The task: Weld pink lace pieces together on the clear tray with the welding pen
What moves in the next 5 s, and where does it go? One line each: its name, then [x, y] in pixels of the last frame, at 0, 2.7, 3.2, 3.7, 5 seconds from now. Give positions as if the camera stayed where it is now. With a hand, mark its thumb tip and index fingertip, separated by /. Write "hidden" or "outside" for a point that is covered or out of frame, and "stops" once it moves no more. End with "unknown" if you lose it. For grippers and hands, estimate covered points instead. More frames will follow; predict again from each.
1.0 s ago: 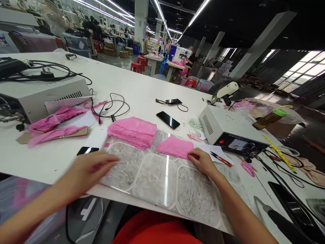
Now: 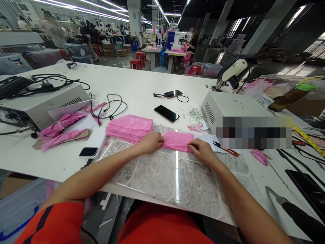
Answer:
brown cardboard piece: hidden hidden hidden [111, 123] [185, 121]

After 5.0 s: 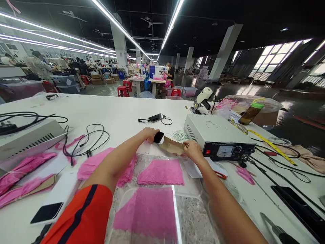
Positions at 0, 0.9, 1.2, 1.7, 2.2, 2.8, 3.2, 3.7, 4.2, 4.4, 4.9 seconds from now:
pink lace piece: [147, 212] [151, 215] [148, 215] [151, 213] [150, 218] [149, 222] [150, 223] [171, 215] [201, 235] [201, 235] [198, 218]
left hand: [158, 139]/[158, 135] [116, 232]/[120, 224] [120, 231]/[124, 221] [116, 226]/[121, 224] [113, 229]/[118, 225] [111, 231]/[117, 226] [109, 233]/[116, 228] [109, 234]/[113, 232] [137, 224]/[141, 211] [132, 223]/[137, 209] [126, 220]/[131, 206]
right hand: [186, 146]/[182, 143] [168, 216]/[165, 219] [157, 205]/[154, 207] [176, 192]/[175, 195] [176, 193]/[175, 196] [175, 192]/[173, 194] [180, 192]/[180, 194] [199, 198]/[199, 201] [169, 198]/[164, 197] [163, 196]/[159, 200] [186, 185]/[186, 190]

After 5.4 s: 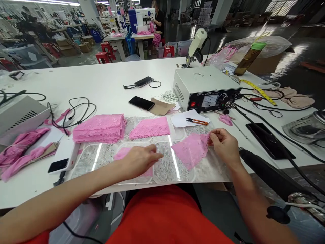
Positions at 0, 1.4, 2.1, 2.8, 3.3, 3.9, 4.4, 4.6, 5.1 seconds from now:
pink lace piece: [192, 150] [196, 161] stops
sheer pink mesh piece: [127, 156] [174, 158] [178, 145] [184, 136] [179, 140] [178, 142] [184, 137] [185, 140] [195, 143]
left hand: [155, 159]/[160, 158] [182, 140]/[185, 138] [174, 146]/[174, 145] [195, 135]/[196, 129] [195, 125]/[188, 124] [184, 128]/[179, 129] [180, 121]/[176, 120] [180, 123]/[174, 125] [180, 137]/[169, 139]
right hand: [209, 132]/[210, 134] [186, 143]/[184, 145] [197, 134]/[198, 137] [199, 121]/[198, 123] [197, 116]/[197, 117] [187, 128]/[184, 125] [186, 137]/[182, 133] [187, 140]/[184, 137] [199, 137]/[196, 131]

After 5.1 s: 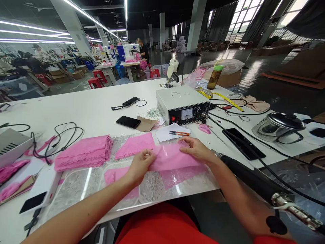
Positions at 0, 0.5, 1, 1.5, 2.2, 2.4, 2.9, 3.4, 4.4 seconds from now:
sheer pink mesh piece: [173, 157] [180, 167] [185, 165] [184, 167] [184, 166] [184, 166] [185, 164] [185, 164] [180, 168]
left hand: [160, 153]/[152, 156] [163, 171]/[162, 164] [167, 173]/[171, 168] [167, 172]/[171, 168] [166, 172]/[170, 168] [169, 172]/[173, 169] [170, 172]/[175, 171] [169, 174]/[174, 172] [112, 177]/[113, 177]
right hand: [179, 150]/[177, 144] [190, 154]/[187, 147] [204, 150]/[200, 149] [205, 162]/[204, 165] [207, 160]/[204, 160] [208, 165]/[208, 167] [209, 168]/[208, 170] [210, 168]/[208, 166] [151, 166]/[148, 164]

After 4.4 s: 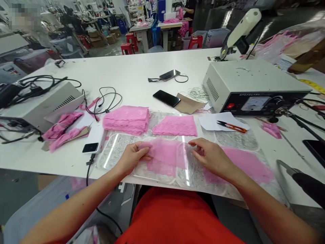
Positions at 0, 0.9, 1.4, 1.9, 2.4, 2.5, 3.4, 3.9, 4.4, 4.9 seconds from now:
sheer pink mesh piece: [242, 165] [242, 165] [242, 165] [242, 165] [242, 165] [242, 165] [242, 165] [242, 165] [242, 165] [235, 165]
sheer pink mesh piece: [164, 153] [156, 155] [153, 158] [152, 162] [149, 160] [149, 161] [153, 160] [154, 161] [152, 150] [152, 150]
left hand: [154, 149]/[151, 147] [142, 155]/[140, 156] [135, 150]/[135, 152] [165, 154]/[169, 155] [168, 169]/[169, 158] [169, 167]/[167, 160] [166, 154]/[163, 157] [165, 153]/[168, 154] [199, 167]/[207, 169] [214, 159]/[209, 149]
right hand: [193, 150]/[188, 146] [175, 154]/[179, 161] [171, 160]/[172, 157] [173, 163]/[171, 154] [171, 164]/[167, 161] [171, 164]/[168, 157] [169, 162]/[172, 170] [178, 161]/[174, 164] [216, 145]/[211, 142] [219, 143]/[219, 144]

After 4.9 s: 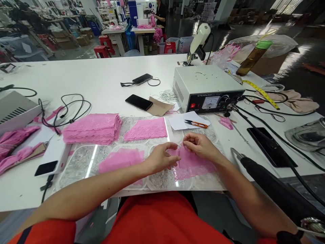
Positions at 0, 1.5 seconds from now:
sheer pink mesh piece: [194, 162] [202, 166]
left hand: [180, 159]/[178, 150] [186, 160]/[180, 163]

